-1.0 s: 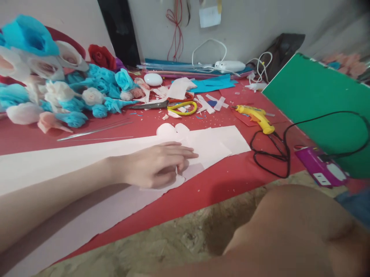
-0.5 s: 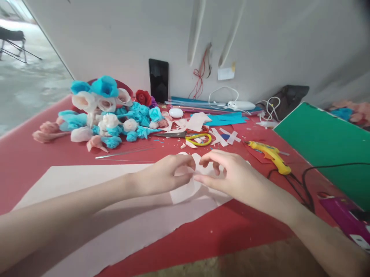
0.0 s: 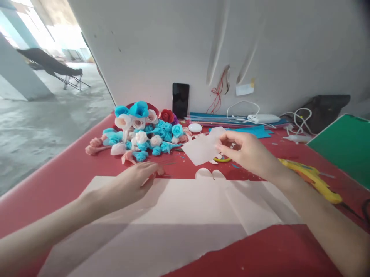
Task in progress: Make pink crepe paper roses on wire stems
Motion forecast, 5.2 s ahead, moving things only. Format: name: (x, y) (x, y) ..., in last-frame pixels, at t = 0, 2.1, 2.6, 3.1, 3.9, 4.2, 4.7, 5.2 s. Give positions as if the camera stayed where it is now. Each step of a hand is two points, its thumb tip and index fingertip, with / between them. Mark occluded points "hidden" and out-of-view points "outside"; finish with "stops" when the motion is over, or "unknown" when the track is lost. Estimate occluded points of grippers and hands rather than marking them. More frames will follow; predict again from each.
long pink crepe paper strip: (165, 231) (184, 221) (196, 213) (215, 172) (281, 172) (245, 146) (258, 152) (255, 150)
pink crepe paper petal piece: (202, 148) (190, 172) stops
right hand: (216, 147)/(218, 151) (259, 201)/(279, 214) (254, 182)/(259, 189) (250, 122)/(249, 128) (252, 119)/(249, 121) (256, 117)/(253, 118) (273, 144)/(272, 162) (279, 157)/(277, 170)

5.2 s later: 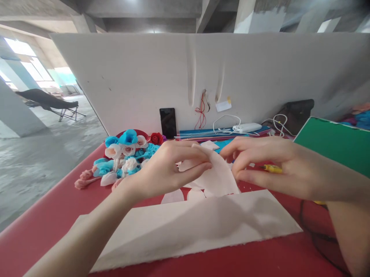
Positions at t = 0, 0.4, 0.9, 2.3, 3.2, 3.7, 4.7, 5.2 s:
long pink crepe paper strip: (213, 174) (204, 172) (199, 171) (221, 160) (245, 155) (251, 154) (211, 205) (196, 201)
left hand: (210, 164)/(213, 173) (215, 171)/(227, 183) (199, 155)/(201, 164) (204, 178)/(208, 172) (205, 192)/(213, 165) (212, 191)/(209, 189) unknown
right hand: (237, 175)/(239, 186) (227, 176)/(223, 187) (236, 150)/(235, 157) (259, 113)/(253, 123) (287, 98)/(292, 115) (311, 87)/(304, 92) (227, 128)/(225, 136) (220, 132)/(219, 141)

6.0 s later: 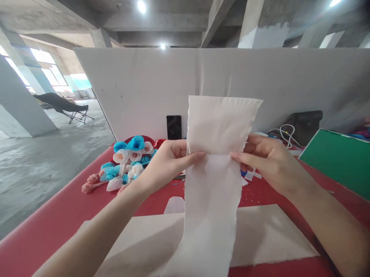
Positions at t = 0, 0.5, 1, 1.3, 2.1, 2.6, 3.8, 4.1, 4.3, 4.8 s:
long pink crepe paper strip: (211, 192) (210, 196) (215, 210) (212, 209) (194, 200) (196, 198) (242, 200) stops
left hand: (208, 154)/(203, 164) (200, 151)/(203, 161) (192, 160)/(208, 162) (187, 163)/(204, 166) (206, 155)/(205, 151) (202, 151)/(204, 146) (194, 158)/(203, 161) (192, 155)/(199, 159) (192, 155)/(196, 158) (193, 154)/(190, 156)
right hand: (230, 153)/(221, 139) (232, 153)/(231, 155) (239, 160)/(232, 160) (241, 161)/(229, 164) (232, 145)/(230, 131) (218, 168)/(213, 166) (256, 159)/(251, 163) (251, 157)/(247, 162) (248, 157)/(245, 160) (246, 160)/(245, 164)

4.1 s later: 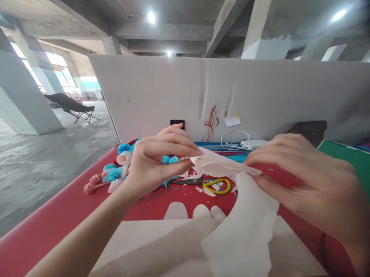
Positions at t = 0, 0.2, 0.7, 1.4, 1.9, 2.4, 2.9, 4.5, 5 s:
long pink crepe paper strip: (246, 208) (246, 208) (248, 208) (245, 199) (258, 235) outside outside outside outside
left hand: (198, 161)/(205, 166) (197, 162)/(202, 164) (199, 160)/(196, 163) (198, 152)/(201, 155) (186, 159)/(187, 127) (147, 224)/(159, 201) (155, 237)/(164, 215) (142, 248)/(149, 256) (135, 265)/outside
right hand: (256, 166)/(253, 171) (253, 165)/(250, 169) (251, 169)/(250, 173) (244, 170)/(241, 173) (239, 175)/(233, 185) (250, 265)/(224, 249) (221, 269)/(210, 274) (179, 240)/(170, 234) (155, 233)/(153, 225)

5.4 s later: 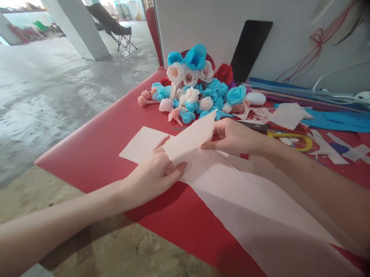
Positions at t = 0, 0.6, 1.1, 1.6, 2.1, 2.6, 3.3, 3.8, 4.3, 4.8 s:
long pink crepe paper strip: (237, 199) (211, 175) (206, 171) (217, 182) (211, 191) (216, 196) (214, 207) (214, 198) (214, 200) (225, 196)
right hand: (202, 149)/(202, 147) (209, 136)/(199, 128) (207, 135)/(200, 127) (213, 134)/(211, 135) (222, 131)/(210, 138) (208, 140)/(203, 144) (206, 161)/(207, 171) (208, 150)/(205, 154) (221, 137)/(225, 146) (197, 146)/(198, 154)

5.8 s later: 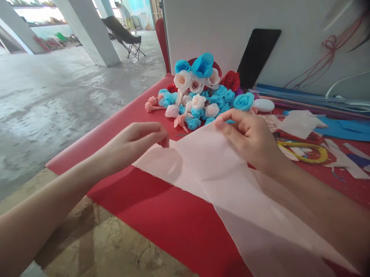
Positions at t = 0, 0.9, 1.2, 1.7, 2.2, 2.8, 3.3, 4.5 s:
long pink crepe paper strip: (240, 196) (245, 235) (244, 227) (252, 224) (277, 201) (308, 134) hidden hidden
left hand: (168, 133)/(168, 149) (182, 169)/(195, 179) (177, 164)/(191, 168) (176, 156)/(187, 161) unknown
right hand: (211, 125)/(215, 132) (191, 162)/(190, 177) (206, 128)/(210, 142) (198, 131)/(195, 142) (264, 54)/(251, 81) unknown

